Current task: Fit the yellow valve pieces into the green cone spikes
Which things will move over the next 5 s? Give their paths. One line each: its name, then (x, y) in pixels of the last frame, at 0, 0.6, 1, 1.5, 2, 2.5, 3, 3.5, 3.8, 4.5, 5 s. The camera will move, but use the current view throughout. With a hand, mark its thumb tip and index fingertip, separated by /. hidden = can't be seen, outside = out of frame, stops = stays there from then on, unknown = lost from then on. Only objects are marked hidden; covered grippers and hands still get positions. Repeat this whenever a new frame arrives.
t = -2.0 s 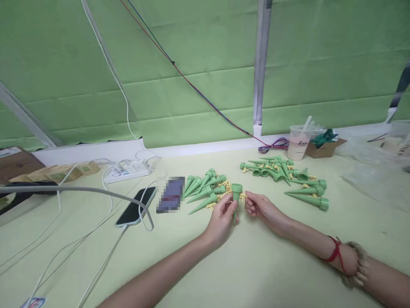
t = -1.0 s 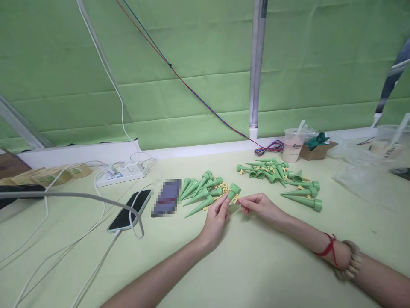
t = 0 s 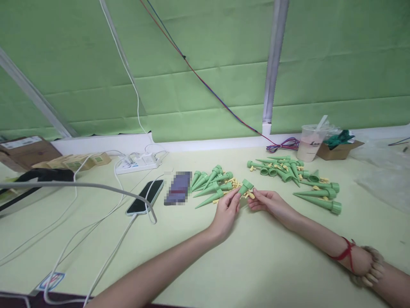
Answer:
green cone spike: (243, 190) (242, 190) (235, 187) (232, 186) (233, 186) (233, 185) (243, 188) (249, 192) stops
yellow valve piece: (249, 195) (246, 195) (279, 229) (279, 229) (286, 256) (254, 216) (251, 195) (257, 196) (249, 196) (254, 200) (254, 198)
left hand: (242, 194)/(244, 188) (241, 193)/(243, 188) (235, 190)/(235, 187) (234, 188)/(234, 188) (233, 189)/(235, 188) (231, 188)/(231, 185) (243, 195)/(244, 190) (247, 196)/(248, 208) (244, 195)/(249, 195) (246, 197)/(249, 198) (243, 194)/(243, 209)
right hand: (252, 191)/(246, 198) (252, 193)/(246, 193) (252, 192)/(249, 195) (288, 244)/(267, 230) (298, 262)/(264, 238) (256, 221)/(249, 214) (250, 197)/(248, 196) (253, 198)/(262, 202) (250, 195)/(252, 196) (251, 200)/(261, 205) (255, 190)/(250, 203)

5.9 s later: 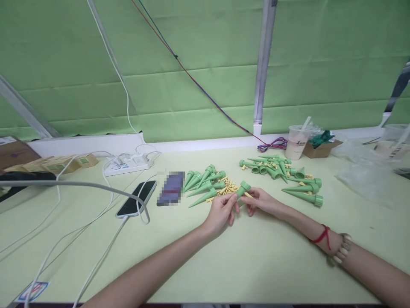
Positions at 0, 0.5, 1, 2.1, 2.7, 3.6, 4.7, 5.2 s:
green cone spike: (242, 191) (241, 193) (221, 184) (226, 189) (225, 185) (227, 185) stops
yellow valve piece: (247, 195) (244, 200) (228, 188) (233, 193) (230, 193) (227, 195) (233, 196) (232, 194)
left hand: (238, 194)/(239, 211) (237, 195)/(242, 207) (221, 189)/(224, 199) (226, 197)/(223, 208) (220, 193)/(222, 193) (221, 192)/(223, 194) stops
right hand: (240, 198)/(241, 200) (244, 202)/(242, 206) (229, 194)/(228, 191) (230, 197)/(235, 206) (231, 191)/(223, 196) (229, 194)/(225, 199) (233, 197)/(231, 196) (231, 191)/(228, 194)

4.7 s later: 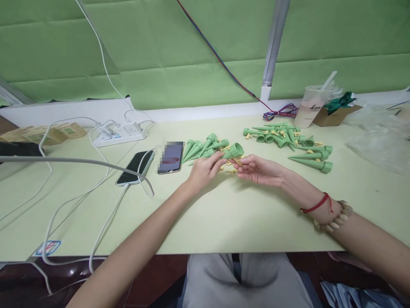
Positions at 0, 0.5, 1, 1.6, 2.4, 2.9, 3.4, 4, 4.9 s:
right hand: (237, 163)/(234, 161) (235, 157)/(230, 161) (234, 161)/(235, 163) (232, 164)/(241, 168) (233, 163)/(241, 166) (235, 170)/(231, 169) (240, 147)/(231, 161) (233, 164)/(237, 164) (236, 160)/(237, 162)

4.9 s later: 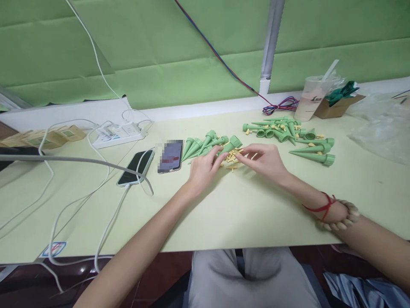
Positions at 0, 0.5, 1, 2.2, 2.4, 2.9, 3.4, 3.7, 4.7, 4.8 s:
green cone spike: (230, 146) (231, 147) hidden (203, 138) (203, 138) hidden hidden hidden hidden hidden
green cone spike: hidden hidden hidden hidden hidden (242, 149) (235, 164) (232, 157) (237, 164) (238, 164)
yellow valve piece: hidden hidden hidden hidden hidden hidden hidden (239, 163) (244, 171) (244, 170)
right hand: (236, 156)/(237, 158) (234, 154)/(231, 155) (239, 150)/(242, 153) (268, 147)/(266, 138) (269, 148)/(260, 145) (249, 157)/(244, 155) (244, 167)/(236, 160) (240, 164)/(238, 165) (240, 172)/(240, 177) (240, 171)/(242, 177)

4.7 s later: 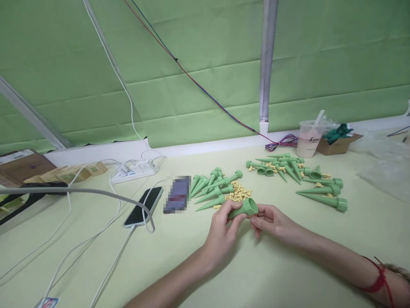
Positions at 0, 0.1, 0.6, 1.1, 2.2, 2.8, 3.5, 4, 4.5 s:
green cone spike: (245, 209) (245, 208) (259, 223) (239, 205) (241, 206) (244, 209) (242, 206) stops
yellow valve piece: (252, 217) (252, 217) (268, 237) (248, 213) (250, 209) (253, 207) (250, 203) stops
left hand: (243, 213)/(242, 216) (243, 212)/(241, 216) (256, 226)/(257, 226) (242, 208)/(239, 207) (246, 207)/(240, 208) (250, 210)/(244, 211) (246, 208)/(243, 209) (247, 207)/(244, 207) (245, 204)/(245, 209)
right hand: (248, 220)/(249, 223) (247, 219)/(251, 223) (249, 217)/(256, 214) (249, 210)/(248, 221) (249, 211)/(250, 213) (253, 201)/(248, 207) (252, 205)/(245, 199) (252, 204)/(246, 200) (251, 207)/(248, 203)

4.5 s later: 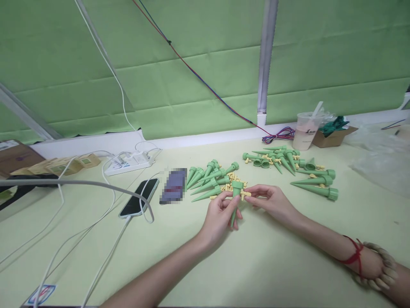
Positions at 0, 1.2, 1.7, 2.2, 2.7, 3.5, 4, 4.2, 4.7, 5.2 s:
green cone spike: (236, 195) (228, 194) (240, 197) (243, 198) (241, 193) (245, 199) (243, 203) (242, 197) (231, 189) (199, 170)
yellow valve piece: (245, 194) (249, 198) (248, 196) (253, 199) (249, 199) (252, 204) (250, 208) (248, 203) hidden hidden
left hand: (240, 194)/(240, 199) (232, 188)/(233, 196) (244, 200)/(242, 201) (245, 200)/(247, 204) (243, 200)/(243, 197) (241, 206)/(243, 205) (241, 209)/(241, 213) (239, 203)/(243, 207) (224, 192)/(234, 187) (197, 174)/(199, 169)
right hand: (245, 197)/(242, 193) (247, 202)/(244, 195) (245, 204)/(251, 204) (255, 198)/(260, 203) (250, 195)/(245, 199) (247, 211)/(256, 211) (246, 209)/(257, 216) (245, 204)/(252, 207) (229, 198)/(229, 198) (195, 177)/(199, 181)

